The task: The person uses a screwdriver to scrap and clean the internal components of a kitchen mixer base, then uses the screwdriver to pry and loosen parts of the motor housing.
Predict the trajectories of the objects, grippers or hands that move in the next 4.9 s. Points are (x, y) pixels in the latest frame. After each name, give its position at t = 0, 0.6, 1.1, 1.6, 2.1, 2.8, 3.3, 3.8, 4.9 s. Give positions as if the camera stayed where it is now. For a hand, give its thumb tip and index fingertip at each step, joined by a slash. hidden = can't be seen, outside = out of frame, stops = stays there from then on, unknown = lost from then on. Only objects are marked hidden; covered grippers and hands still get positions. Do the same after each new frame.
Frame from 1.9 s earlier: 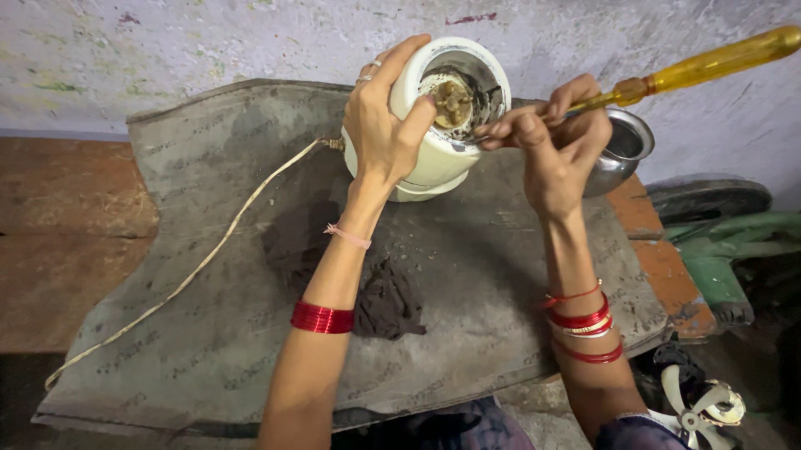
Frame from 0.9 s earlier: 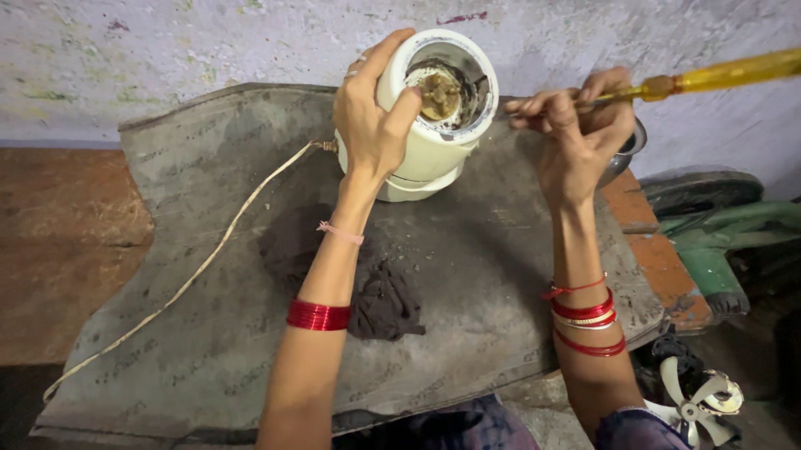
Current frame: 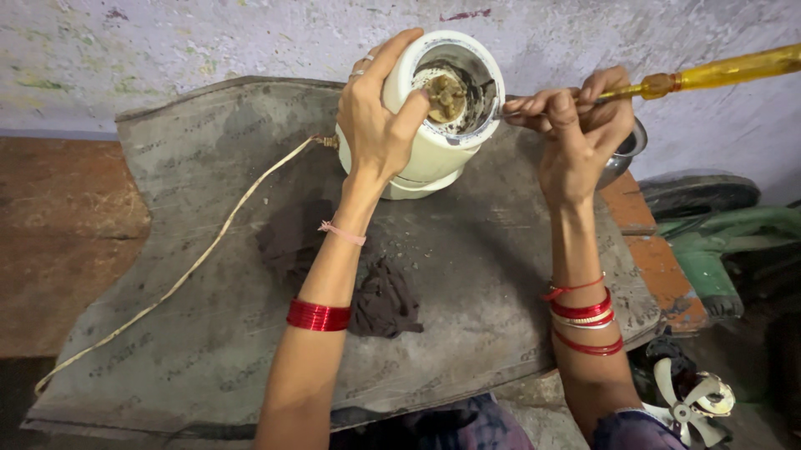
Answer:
yellow-handled screwdriver: (663, 84) (661, 85) (665, 84) (646, 87) (649, 83) (647, 82) (632, 90) (624, 94) (627, 100)
right hand: (562, 90)/(584, 95) (559, 93)/(581, 92) (558, 91)/(576, 93) (545, 97)/(566, 102) (541, 102)/(565, 100) (537, 102)/(560, 102) (526, 106)/(550, 110) (520, 108)/(541, 110) (524, 115)/(545, 115)

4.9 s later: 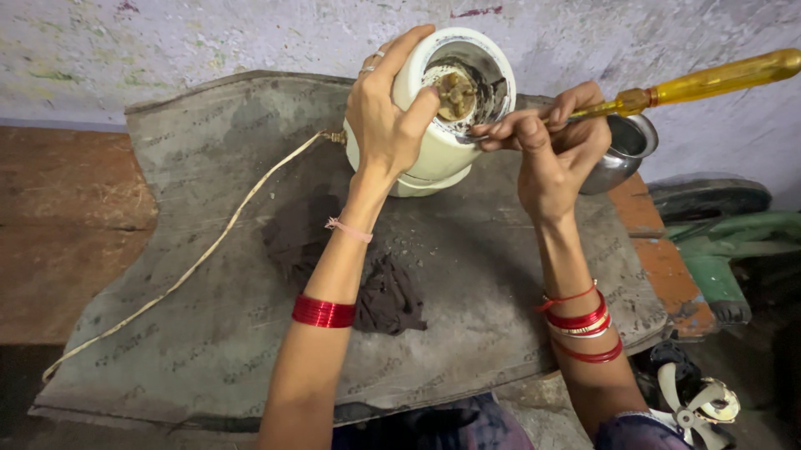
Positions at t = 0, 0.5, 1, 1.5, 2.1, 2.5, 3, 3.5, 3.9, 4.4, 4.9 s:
yellow-handled screwdriver: (638, 100) (637, 100) (633, 99) (644, 97) (640, 110) (642, 116) (639, 109) (627, 111) (629, 114) (637, 104) (643, 105)

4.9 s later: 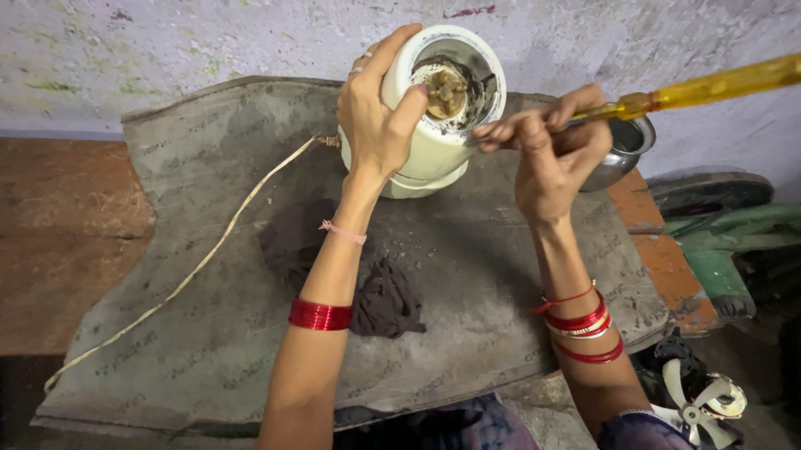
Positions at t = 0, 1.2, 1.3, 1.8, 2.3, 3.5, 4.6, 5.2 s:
white mixer base with cord: (423, 116) (425, 119) (425, 119) (425, 117) (424, 119) (426, 124) (442, 138) (435, 152)
yellow-handled screwdriver: (640, 105) (552, 103) (637, 94) (659, 117) (540, 230) (552, 151) (536, 201) (509, 226)
left hand: (420, 90)/(413, 30) (428, 88)/(417, 32) (427, 91)/(417, 34) (425, 87)/(416, 28) (421, 84)/(413, 30) (395, 49)/(395, 69) (375, 91)/(371, 71) (488, 114)/(464, 34)
right hand: (535, 112)/(553, 114) (513, 130)/(503, 104) (560, 108)/(547, 93) (583, 118)/(578, 96) (519, 146)/(504, 133) (507, 116)/(508, 96) (475, 186)/(464, 134) (468, 209)/(453, 155)

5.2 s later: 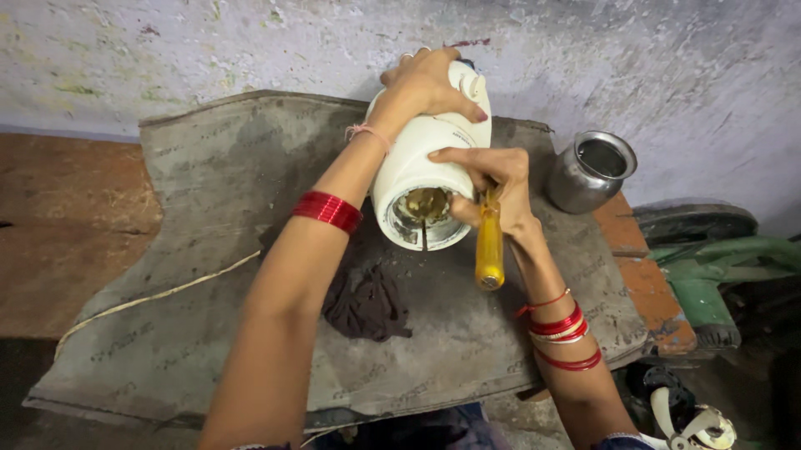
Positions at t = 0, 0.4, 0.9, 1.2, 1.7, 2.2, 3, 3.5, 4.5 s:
white mixer base with cord: (428, 153) (390, 124) (380, 126) (375, 127) (405, 83) (577, 26) (408, 120) (418, 122) (411, 120)
yellow-handled screwdriver: (489, 219) (488, 153) (485, 145) (463, 154) (493, 140) (691, 135) (513, 138) (517, 146) (510, 151)
left hand: (479, 122)/(460, 49) (402, 67)/(375, 46) (385, 64)/(370, 55) (371, 66)/(356, 56) (409, 8)/outside outside (368, 61)/(333, 67) (356, 57)/(353, 54) (450, 206)/(410, 119)
right hand: (452, 202)/(441, 154) (443, 160)/(456, 124) (465, 147)/(450, 148) (443, 166)/(422, 167) (465, 147)/(442, 137) (635, 103)/(624, 89) (477, 147)/(460, 154) (482, 150)/(471, 146) (476, 150)/(468, 137)

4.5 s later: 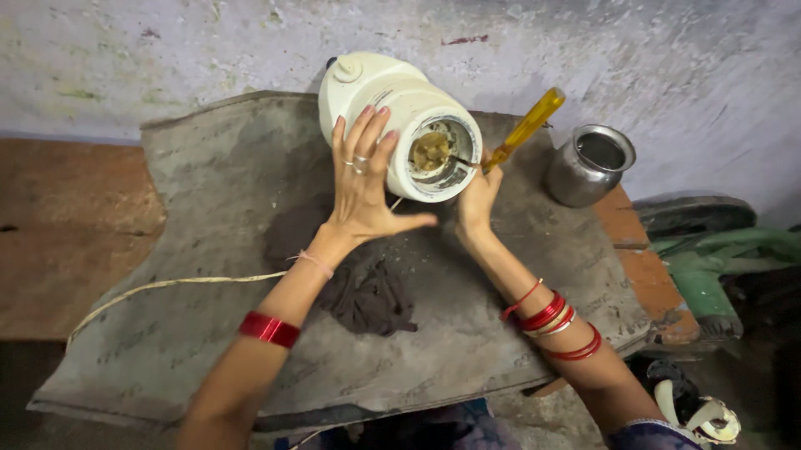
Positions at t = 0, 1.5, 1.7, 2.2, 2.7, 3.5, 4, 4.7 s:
yellow-handled screwdriver: (503, 153) (584, 225) (557, 219) (546, 216) (530, 220) (496, 246) (503, 238) (505, 237)
left hand: (441, 214)/(395, 128) (439, 183)/(382, 139) (439, 186)/(384, 141) (438, 184)/(386, 144) (436, 181)/(382, 141) (433, 181)/(382, 146) (430, 182)/(383, 150) (427, 185)/(390, 155)
right hand: (469, 152)/(460, 139) (532, 168)/(525, 170) (492, 180)/(496, 169) (480, 182)/(477, 176) (477, 176)/(483, 183) (448, 201)/(453, 212) (446, 197)/(451, 213) (452, 197)/(455, 209)

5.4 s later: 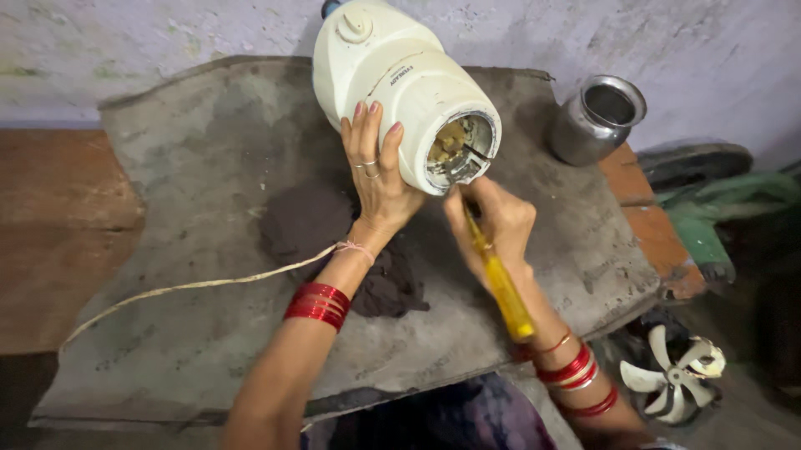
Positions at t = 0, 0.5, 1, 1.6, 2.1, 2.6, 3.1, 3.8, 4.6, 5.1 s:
yellow-handled screwdriver: (487, 252) (508, 240) (513, 232) (518, 234) (501, 228) (524, 219) (501, 230) (519, 227) (528, 207) (515, 240)
right hand: (453, 188)/(463, 192) (463, 188)/(469, 195) (457, 184)/(458, 195) (463, 184)/(466, 195) (459, 179)/(462, 190) (461, 179)/(463, 193) (459, 183)/(467, 189) (464, 182)/(468, 197) (470, 172)/(471, 184) (466, 190)/(477, 201)

